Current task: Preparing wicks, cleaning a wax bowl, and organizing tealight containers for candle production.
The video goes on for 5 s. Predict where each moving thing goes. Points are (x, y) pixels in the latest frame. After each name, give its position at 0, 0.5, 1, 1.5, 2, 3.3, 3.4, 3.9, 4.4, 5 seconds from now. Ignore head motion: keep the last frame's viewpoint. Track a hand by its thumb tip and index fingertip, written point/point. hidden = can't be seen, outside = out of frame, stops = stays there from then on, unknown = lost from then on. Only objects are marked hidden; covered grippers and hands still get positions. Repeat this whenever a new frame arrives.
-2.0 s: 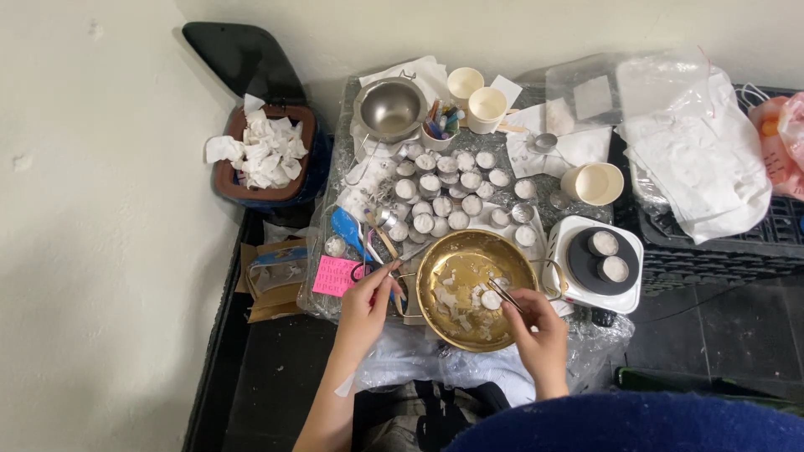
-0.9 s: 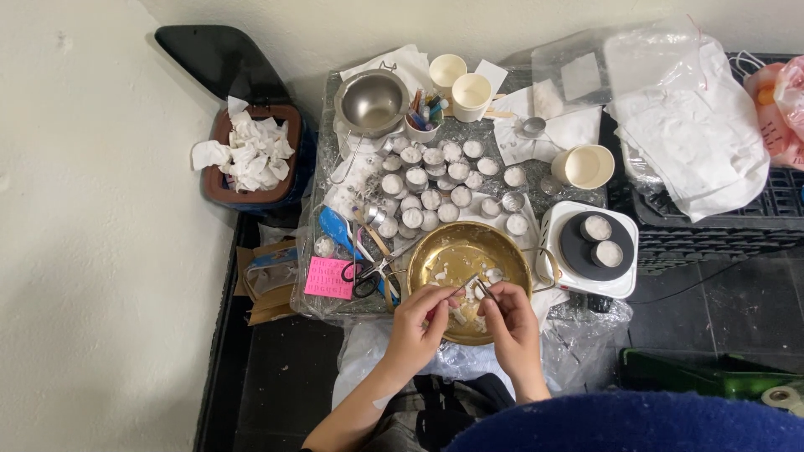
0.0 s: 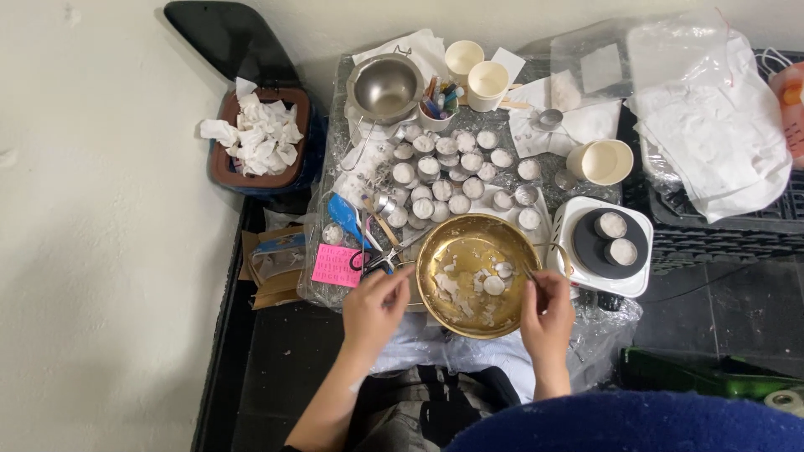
metal tweezers: (531, 277) (520, 264) (520, 264) (519, 264) (516, 264) (520, 265) (522, 267) (506, 279) (490, 292) (496, 283)
thin white candle wick: (444, 272) (421, 257) (413, 254) (410, 255) (416, 256) (414, 260) (424, 264) (450, 294) (427, 281) (421, 242)
left hand: (407, 282)/(412, 270) (417, 257)/(407, 255) (405, 255)/(400, 253) (403, 258)/(396, 255) (409, 257)/(406, 253) (404, 262)/(399, 259) (407, 265)/(406, 263) (440, 297)/(439, 291) (416, 287)/(412, 283) (411, 254)/(412, 248)
right hand: (529, 283)/(538, 276) (519, 271)/(529, 264) (518, 270)/(530, 265) (516, 271)/(527, 264) (515, 271)/(527, 265) (518, 273)/(530, 265) (525, 276)/(528, 270) (460, 298)/(460, 291) (482, 293)/(484, 284) (485, 283)/(494, 276)

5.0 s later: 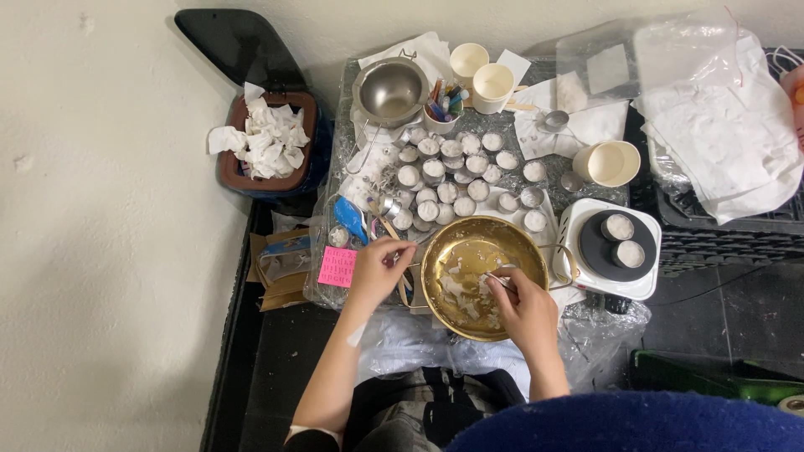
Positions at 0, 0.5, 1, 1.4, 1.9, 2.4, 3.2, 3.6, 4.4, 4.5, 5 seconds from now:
thin white candle wick: (423, 241) hidden hidden hidden (447, 263) (446, 283) (464, 291) (473, 288) hidden hidden hidden
left hand: (413, 253)/(415, 247) (418, 252)/(415, 250) (417, 255)/(415, 258) (418, 261)/(415, 262) (434, 268)/(432, 263) (438, 288)/(436, 284) (480, 297)/(472, 268) (466, 290)/(468, 282) (434, 268)/(432, 242) (430, 265)/(428, 239) (425, 261)/(428, 237)
right hand: (489, 282)/(497, 275) (493, 277)/(499, 273) (492, 278)/(499, 274) (494, 276)/(501, 273) (485, 284)/(494, 280) (492, 286)/(488, 270) (476, 291)/(489, 291) (479, 294)/(485, 272) (556, 276)/(553, 271) stops

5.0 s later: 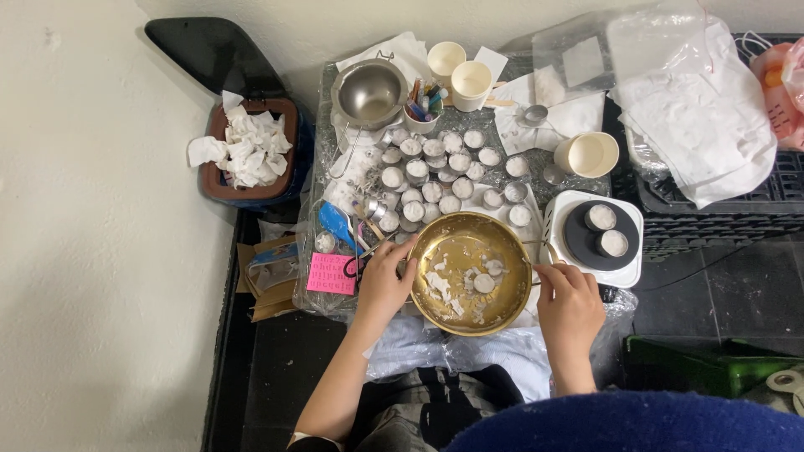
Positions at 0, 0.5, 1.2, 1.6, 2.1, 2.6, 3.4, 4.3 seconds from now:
left hand: (414, 261)/(416, 237) (415, 260)/(416, 236) (412, 260)/(413, 237) (412, 259)/(415, 237) (413, 259)/(416, 238) (413, 258)/(414, 236) (422, 246)/(423, 222) (412, 250)/(423, 219)
right hand: (545, 273)/(541, 267) (541, 267)/(537, 265) (545, 263)/(533, 261) (542, 274)/(534, 276) (540, 282)/(533, 288) (523, 307)/(518, 312) (516, 233)/(511, 229) (512, 221)/(509, 220)

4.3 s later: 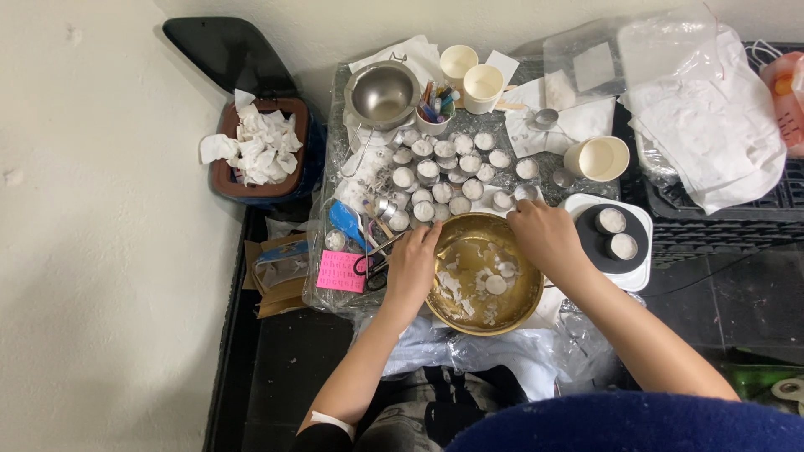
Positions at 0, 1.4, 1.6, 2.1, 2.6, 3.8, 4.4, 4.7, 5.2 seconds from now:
left hand: (423, 252)/(435, 221) (427, 249)/(442, 223) (427, 250)/(443, 223) (428, 252)/(443, 222) (429, 252)/(441, 224) (432, 250)/(444, 223) (444, 249)/(443, 225) (485, 275)/(482, 260) (478, 282)/(477, 279)
right hand: (524, 226)/(521, 224) (526, 230)/(528, 231) (526, 233)/(525, 232) (523, 226)/(520, 222) (529, 226)/(527, 224) (531, 228)/(529, 225) (500, 243)/(504, 234) (492, 265)/(501, 258) (500, 275)/(508, 271)

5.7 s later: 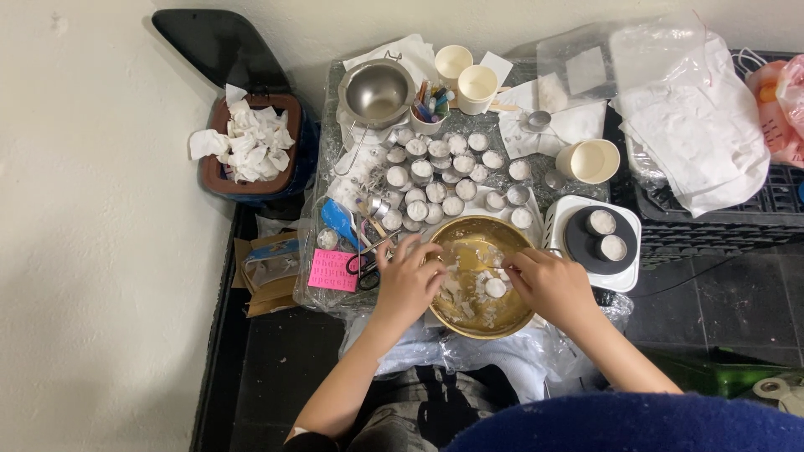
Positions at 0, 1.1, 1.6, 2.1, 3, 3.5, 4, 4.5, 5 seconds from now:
left hand: (447, 279)/(441, 276) (428, 237)/(433, 221) (431, 238)/(438, 222) stops
right hand: (508, 272)/(511, 267) (481, 221)/(483, 221) (471, 227)/(477, 223) (470, 224)/(467, 224) (477, 225)/(478, 225) (478, 229)/(475, 229) (479, 229)/(480, 228) (478, 229)/(472, 225) (478, 228)/(479, 227)

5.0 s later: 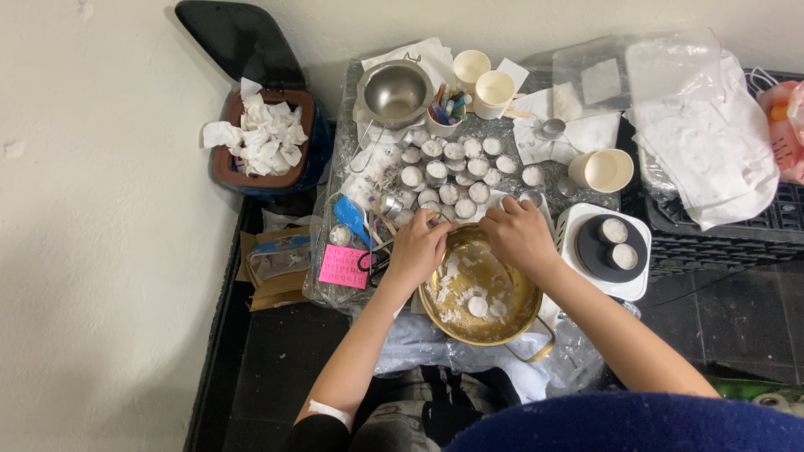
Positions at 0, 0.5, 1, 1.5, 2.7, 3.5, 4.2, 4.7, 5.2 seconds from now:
brass two-handled pot: (480, 284) (479, 285) (481, 285) (481, 286) (481, 287) (472, 273) stops
left hand: (444, 236)/(454, 225) (444, 238)/(454, 225) (445, 237)/(453, 227) (445, 237)/(452, 228) (447, 239)/(454, 228) (420, 242)/(418, 227) (415, 241)/(417, 229) (413, 265)/(403, 235) (413, 276)/(395, 243)
right hand: (491, 230)/(492, 230) (496, 231)/(493, 228) (483, 232)/(483, 230) (487, 231)/(487, 231) (484, 243)/(495, 238) (526, 242)/(526, 233) (534, 251)/(533, 248) stops

